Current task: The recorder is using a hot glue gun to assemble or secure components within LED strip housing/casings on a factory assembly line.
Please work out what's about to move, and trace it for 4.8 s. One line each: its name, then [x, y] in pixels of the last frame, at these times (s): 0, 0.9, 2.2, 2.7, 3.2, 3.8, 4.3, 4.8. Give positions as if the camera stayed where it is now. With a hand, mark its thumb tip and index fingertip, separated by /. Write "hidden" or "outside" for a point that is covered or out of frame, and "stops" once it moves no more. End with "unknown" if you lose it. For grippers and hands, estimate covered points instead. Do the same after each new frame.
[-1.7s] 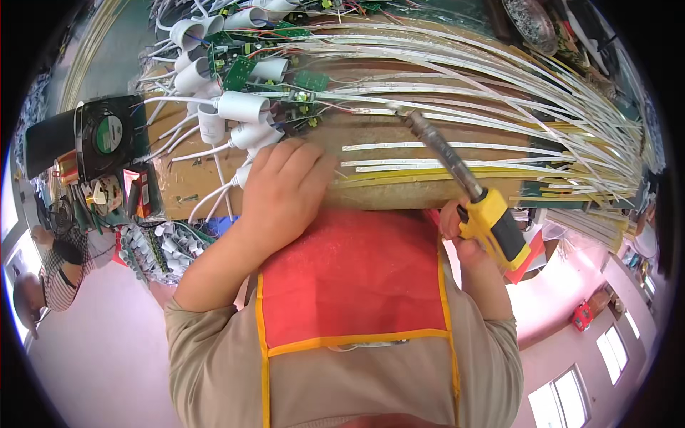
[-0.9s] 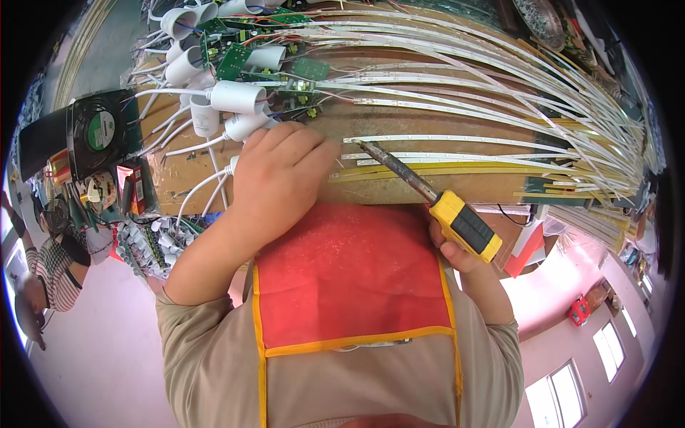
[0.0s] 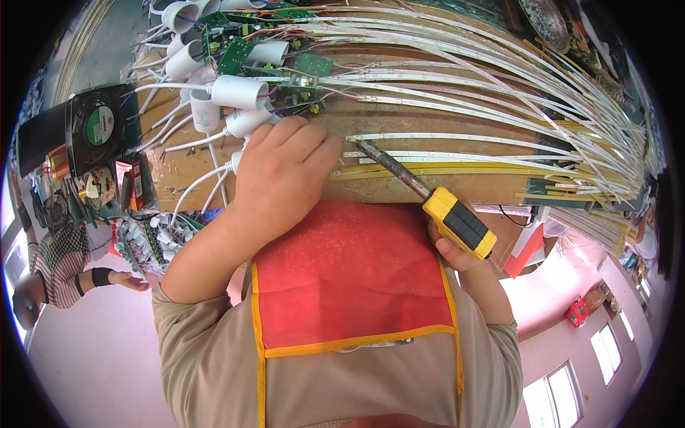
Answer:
left hand: [321, 160]/[334, 144] [322, 159]/[333, 144] [321, 149]/[337, 138] [322, 153]/[338, 138] [322, 153]/[338, 138] [322, 152]/[338, 136] [329, 151]/[338, 140] [329, 146]/[337, 138]
right hand: [431, 242]/[433, 231] [434, 244]/[442, 244] [432, 244]/[435, 234] [430, 242]/[431, 229] [434, 244]/[440, 242] [433, 244]/[440, 244] [433, 243]/[437, 237] [433, 242]/[438, 237]

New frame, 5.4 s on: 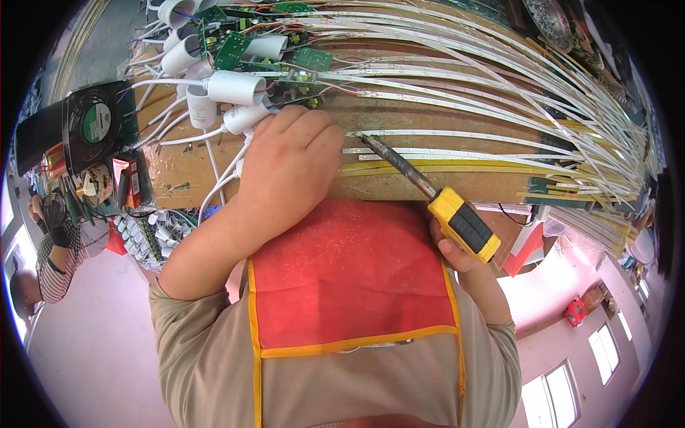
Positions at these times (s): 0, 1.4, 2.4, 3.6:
yellow soldering gun: [453, 214] [518, 195] stops
white end cap with cable and circuit board: [240, 168] [240, 168] [261, 125] [264, 124]
long white LED strip: [455, 133] [455, 133] [459, 138] [461, 108]
left hand: [326, 147]/[336, 134] [327, 147]/[338, 136] [273, 173]/[284, 144] unknown
right hand: [431, 241]/[436, 236] [487, 235]/[482, 169] [490, 230]/[484, 166] [493, 231]/[487, 169]

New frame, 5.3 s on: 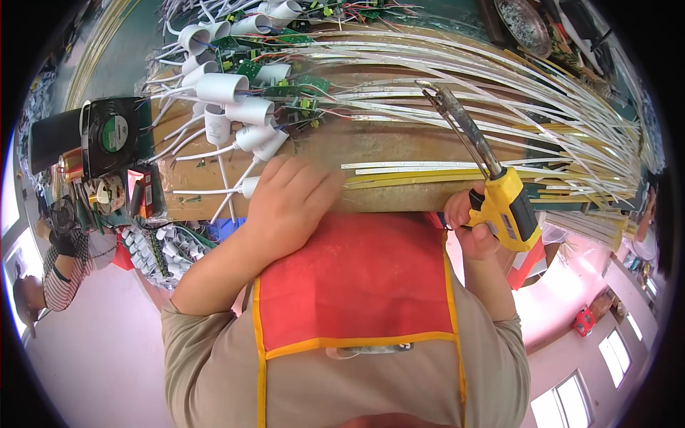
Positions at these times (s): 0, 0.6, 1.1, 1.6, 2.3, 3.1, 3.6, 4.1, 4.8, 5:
yellow soldering gun: [503, 198] [453, 232] [449, 234] [445, 231] [452, 232] [456, 231] [449, 225] [446, 224] [443, 221] [440, 219]
left hand: [320, 199]/[337, 176] [320, 187]/[332, 167] [321, 190]/[333, 169] [321, 184]/[333, 167] unknown
right hand: [480, 237]/[469, 175] [434, 270]/[439, 252] [431, 272]/[436, 243] [431, 266]/[435, 244] [434, 262]/[439, 261] [438, 262]/[444, 260] [432, 258]/[437, 253] [431, 254]/[432, 246] [428, 253]/[429, 246] [426, 252]/[429, 242]

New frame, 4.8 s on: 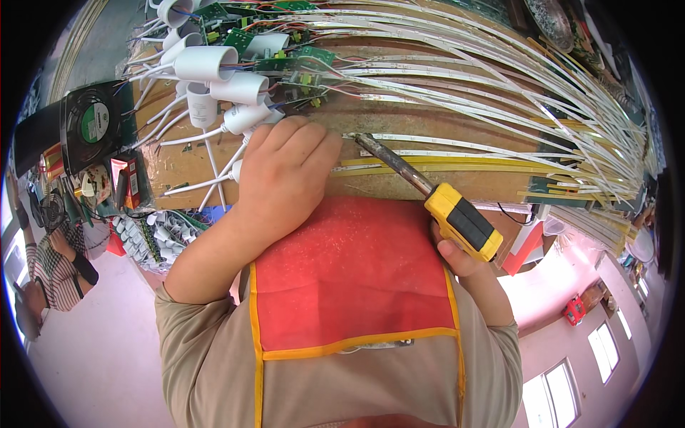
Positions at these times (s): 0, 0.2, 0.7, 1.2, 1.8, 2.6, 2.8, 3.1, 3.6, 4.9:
yellow soldering gun: [449, 210] [447, 207] [458, 212] [453, 215] [466, 219] [530, 193] [531, 193] [532, 193] [532, 192] [531, 200]
long white LED strip: [446, 141] [446, 141] [446, 141] [446, 141] [446, 141] [446, 141] [446, 141] [446, 141] [446, 141] [437, 112]
left hand: [321, 155]/[336, 138] [319, 154]/[338, 137] [320, 153]/[337, 137] [321, 153]/[338, 138] [320, 153]/[337, 138] [320, 153]/[337, 138] [320, 154]/[337, 136] [320, 153]/[337, 136] [337, 185]/[358, 162] [335, 173]/[338, 156]
right hand: [433, 243]/[434, 234] [432, 241]/[434, 230] [437, 245]/[444, 243] [434, 245]/[440, 240] [438, 248]/[448, 248] [502, 228]/[496, 165] [504, 226]/[497, 162] [503, 226]/[498, 163] [502, 226]/[497, 162] [499, 233]/[497, 166]

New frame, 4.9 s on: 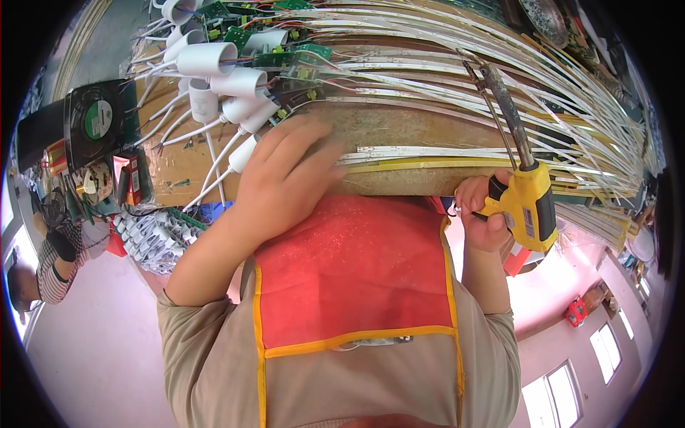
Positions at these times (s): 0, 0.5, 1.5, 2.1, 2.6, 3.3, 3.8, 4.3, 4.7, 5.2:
yellow soldering gun: [529, 194] [527, 194] [526, 192] [527, 194] [519, 184] [515, 182] [514, 182] [515, 183] stops
left hand: [334, 169]/[336, 151] [333, 178]/[339, 169] [344, 153]/[343, 131] [290, 154]/[294, 123] outside outside unknown
right hand: [497, 227]/[494, 161] [499, 226]/[493, 162] [498, 225]/[492, 161] [498, 228]/[494, 162] [492, 217]/[487, 154] [487, 218]/[481, 155] [487, 219]/[481, 155] [487, 219]/[481, 155] [486, 223]/[480, 157] [483, 226]/[477, 158]

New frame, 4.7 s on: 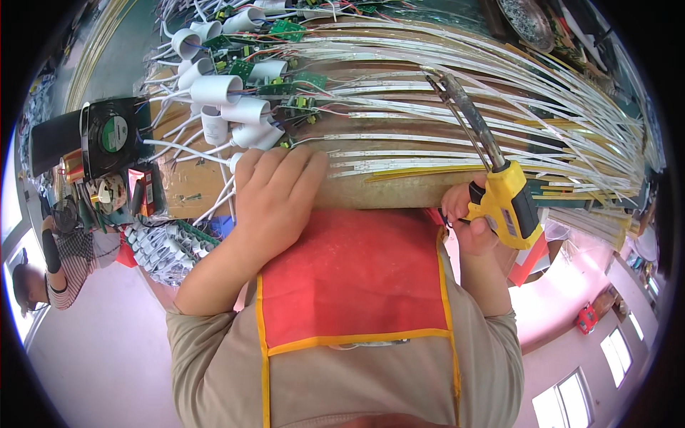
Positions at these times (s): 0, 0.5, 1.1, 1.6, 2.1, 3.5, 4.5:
yellow soldering gun: [505, 193] [503, 195] [449, 223] [441, 216] [441, 215] [448, 216] [442, 219]
right hand: [477, 231]/[470, 168] [474, 233]/[467, 169] [430, 251]/[437, 248] [428, 246]/[429, 232] [427, 246]/[431, 238] [432, 248]/[437, 242] [430, 249]/[426, 227]

